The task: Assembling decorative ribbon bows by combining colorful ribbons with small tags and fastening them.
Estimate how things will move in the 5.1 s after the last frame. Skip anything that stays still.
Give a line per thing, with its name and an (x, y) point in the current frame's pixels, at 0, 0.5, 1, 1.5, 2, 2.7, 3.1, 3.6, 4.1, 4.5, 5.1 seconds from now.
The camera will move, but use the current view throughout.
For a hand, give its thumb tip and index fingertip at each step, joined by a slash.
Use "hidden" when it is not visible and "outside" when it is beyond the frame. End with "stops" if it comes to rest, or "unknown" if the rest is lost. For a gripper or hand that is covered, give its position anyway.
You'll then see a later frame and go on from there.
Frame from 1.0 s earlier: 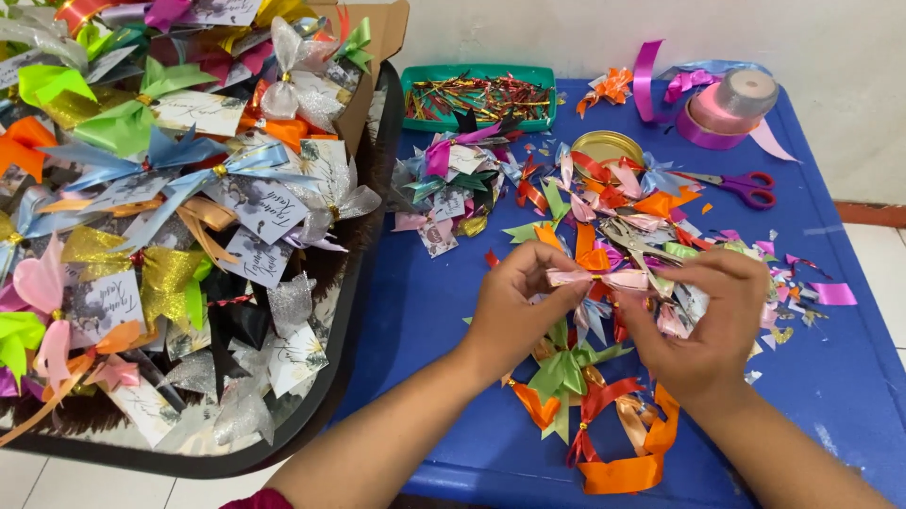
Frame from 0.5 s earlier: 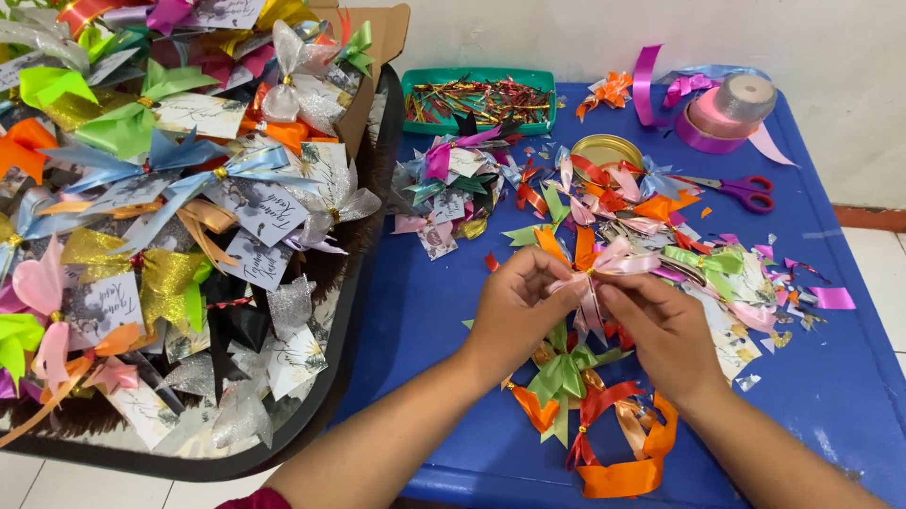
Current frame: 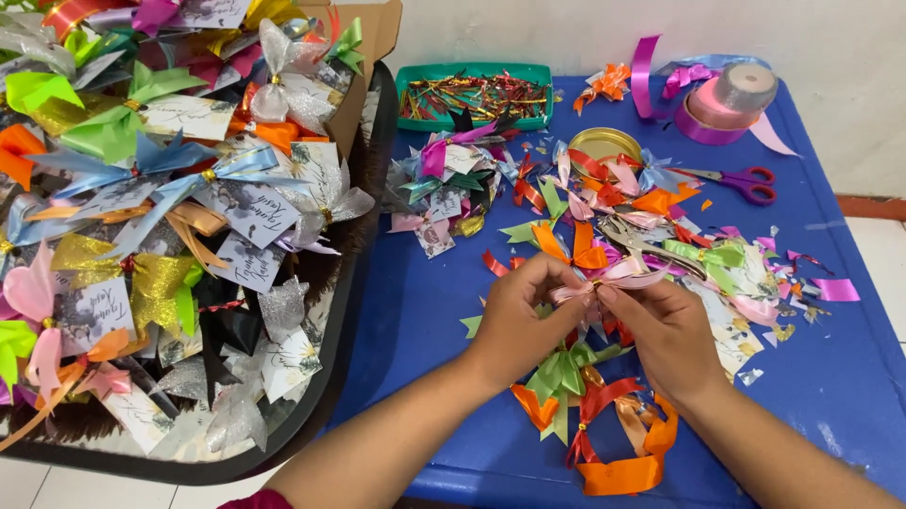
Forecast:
pink ribbon bow: (595, 283) (595, 286) (592, 295) (605, 313) (591, 289) (591, 296) (591, 303) (596, 338) (594, 331) stops
left hand: (596, 302)/(587, 288) (593, 302)/(584, 288) (574, 295)/(579, 281) (589, 317)/(600, 315) (578, 303)/(579, 296) (577, 299)/(585, 299) (573, 299)/(584, 299) (587, 335)/(589, 340) (579, 322)/(588, 315) (587, 334)/(583, 335) (579, 321)/(578, 324)
right hand: (605, 293)/(597, 283) (607, 297)/(599, 289) (604, 295)/(595, 294) (616, 295)/(608, 295) (657, 260)/(648, 243) (599, 312)/(600, 309) (607, 306)/(616, 328) (632, 284)/(640, 274) (601, 305)/(593, 315) (610, 294)/(617, 297) (606, 305)/(606, 307)

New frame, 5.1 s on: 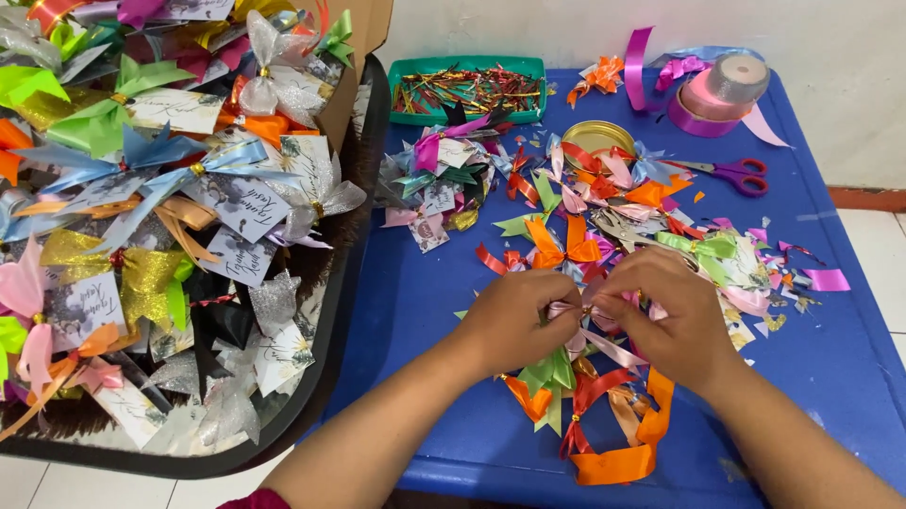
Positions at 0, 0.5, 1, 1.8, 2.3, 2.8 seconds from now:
pink ribbon bow: (585, 317) (574, 289) stops
light green bow with tag: (705, 247) (705, 247) (713, 237) (729, 213) (722, 215) (705, 220)
left hand: (570, 313)/(569, 316) (561, 294)/(561, 295) stops
right hand: (596, 297)/(596, 299) (720, 283)/(770, 262) (751, 241)/(756, 233) (783, 204)/(799, 158) (770, 210)/(799, 163) (739, 222)/(750, 207)

